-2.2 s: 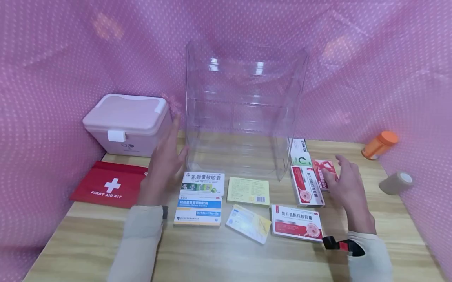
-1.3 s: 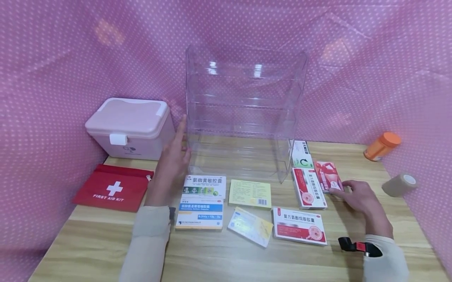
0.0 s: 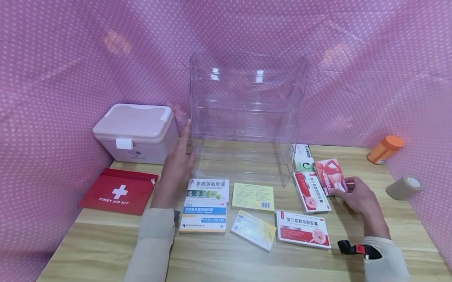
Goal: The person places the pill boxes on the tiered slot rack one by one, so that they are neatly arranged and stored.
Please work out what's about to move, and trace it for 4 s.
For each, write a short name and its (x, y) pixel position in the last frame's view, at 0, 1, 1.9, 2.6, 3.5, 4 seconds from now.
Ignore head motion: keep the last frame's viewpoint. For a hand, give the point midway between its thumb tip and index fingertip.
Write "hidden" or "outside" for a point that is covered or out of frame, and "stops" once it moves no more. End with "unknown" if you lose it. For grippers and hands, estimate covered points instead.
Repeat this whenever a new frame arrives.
red pill box with figure picture: (331, 177) (332, 170) (333, 155) (330, 145) (292, 103) (269, 63)
right hand: (335, 185) (342, 173) (345, 160) (344, 150) (306, 105) (286, 62)

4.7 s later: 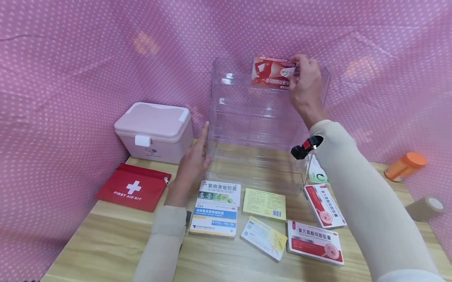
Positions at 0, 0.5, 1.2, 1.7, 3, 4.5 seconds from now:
red pill box with figure picture: (273, 74) (244, 70) (238, 69) stops
right hand: (288, 68) (257, 68) (255, 69) (297, 81) (324, 184) (329, 181)

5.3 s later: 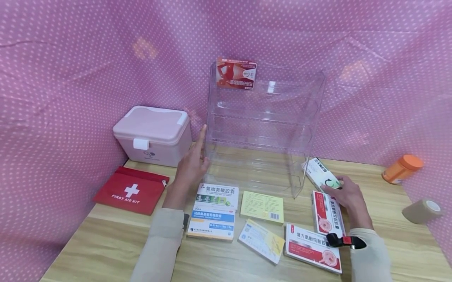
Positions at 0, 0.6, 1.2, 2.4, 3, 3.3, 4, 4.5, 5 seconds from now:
white and green pill box: (322, 175) (323, 175) (329, 170) (335, 111) (300, 66) (283, 72) (276, 78) stops
right hand: (328, 182) (327, 181) (337, 172) (349, 123) (316, 65) (301, 68) (296, 74) (305, 79) (331, 121)

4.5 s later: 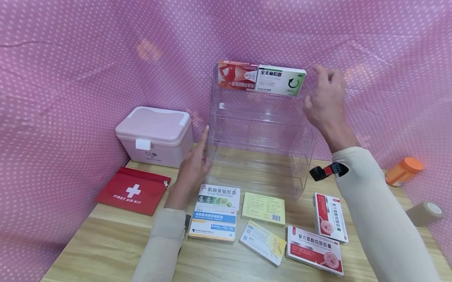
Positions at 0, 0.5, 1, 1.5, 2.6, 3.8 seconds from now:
white and red capsule box: (331, 217) (331, 217) (331, 217) (331, 217) (331, 212) (332, 204)
right hand: (308, 81) (333, 123) (344, 191) (335, 218) (327, 209) (333, 209)

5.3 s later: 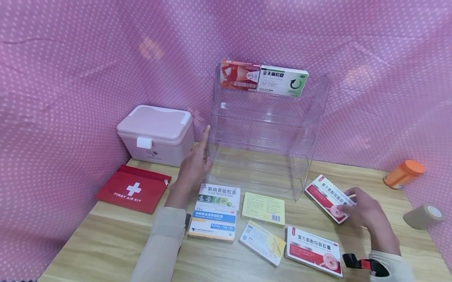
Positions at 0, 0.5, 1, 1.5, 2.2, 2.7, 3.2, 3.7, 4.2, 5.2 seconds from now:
white and red capsule box: (330, 199) (351, 177) (337, 133) (291, 103) (270, 101) (253, 104) (239, 102) stops
right hand: (338, 201) (366, 180) (361, 131) (310, 100) (287, 94) (272, 99) (255, 102) (266, 112) (304, 152) (326, 237)

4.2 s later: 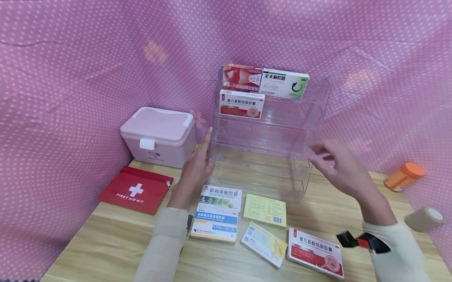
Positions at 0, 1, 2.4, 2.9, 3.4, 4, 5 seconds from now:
white and red capsule box: (315, 253) (315, 252) (317, 227) (317, 227) (312, 224) (308, 206) (313, 133)
right hand: (305, 154) (327, 240) (322, 231) (324, 233) (323, 221) (324, 203) (333, 140)

